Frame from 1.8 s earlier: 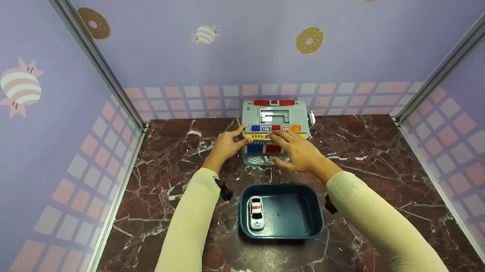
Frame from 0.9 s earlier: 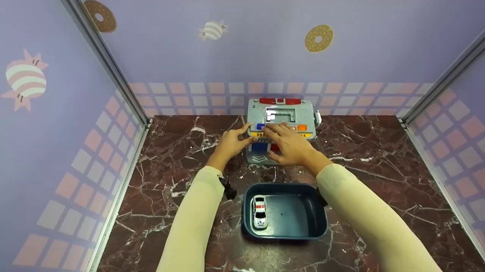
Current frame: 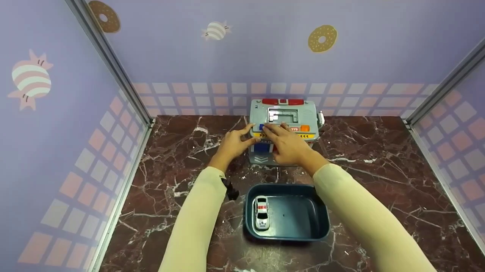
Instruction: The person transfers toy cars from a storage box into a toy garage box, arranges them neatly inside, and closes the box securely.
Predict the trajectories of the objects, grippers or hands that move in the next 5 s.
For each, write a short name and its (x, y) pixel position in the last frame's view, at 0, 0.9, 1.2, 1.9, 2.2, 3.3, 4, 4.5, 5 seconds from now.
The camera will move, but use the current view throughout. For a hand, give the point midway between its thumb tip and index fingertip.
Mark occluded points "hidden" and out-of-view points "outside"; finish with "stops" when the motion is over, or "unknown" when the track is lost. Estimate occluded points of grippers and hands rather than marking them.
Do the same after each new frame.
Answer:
right hand: (265, 137) (265, 139) (264, 140) (268, 139) (269, 141) (285, 153) (287, 166) (285, 175) (282, 182)

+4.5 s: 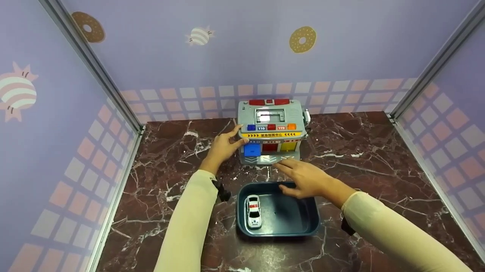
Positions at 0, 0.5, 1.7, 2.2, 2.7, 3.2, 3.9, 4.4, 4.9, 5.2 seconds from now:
white toy police car: (254, 212) (254, 212) (254, 212) (254, 212) (254, 212) (253, 211) (255, 211) (259, 209) (262, 206) (264, 204)
right hand: (274, 173) (272, 180) (263, 199) (256, 206) (251, 210) (249, 210) (250, 209) (254, 206) (257, 203) (258, 202)

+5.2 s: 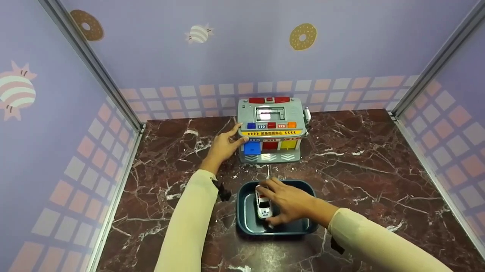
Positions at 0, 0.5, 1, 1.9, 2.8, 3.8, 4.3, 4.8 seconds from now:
white toy police car: (264, 202) (265, 199) (266, 195) (269, 180) (267, 170) (264, 166) stops
right hand: (258, 201) (259, 197) (261, 193) (264, 178) (263, 168) (260, 162) stops

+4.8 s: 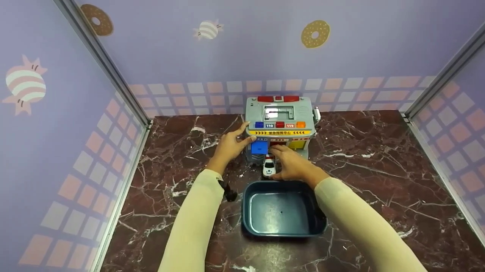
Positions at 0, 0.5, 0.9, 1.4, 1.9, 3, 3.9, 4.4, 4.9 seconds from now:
white toy police car: (269, 165) (265, 167) (262, 166) (261, 165) (259, 164) stops
right hand: (267, 161) (262, 163) (261, 164) (258, 163) (257, 161) (263, 161) (260, 154) stops

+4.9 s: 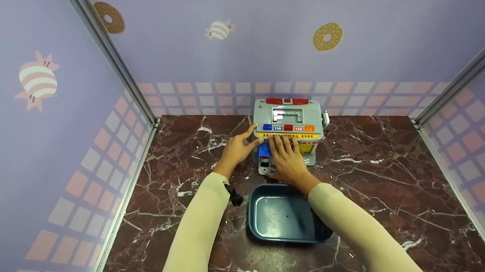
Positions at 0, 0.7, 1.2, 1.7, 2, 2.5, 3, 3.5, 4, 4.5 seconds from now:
right hand: (265, 154) (265, 149) (266, 144) (267, 140) stops

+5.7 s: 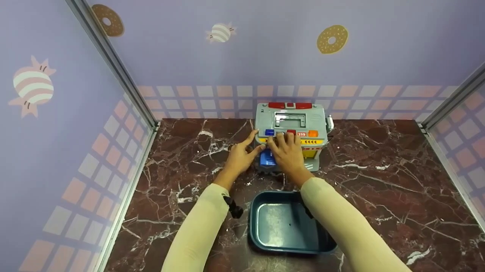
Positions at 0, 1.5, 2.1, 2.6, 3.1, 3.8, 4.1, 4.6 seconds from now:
right hand: (270, 141) (270, 146) (267, 150) (266, 150) (268, 149) (270, 148) stops

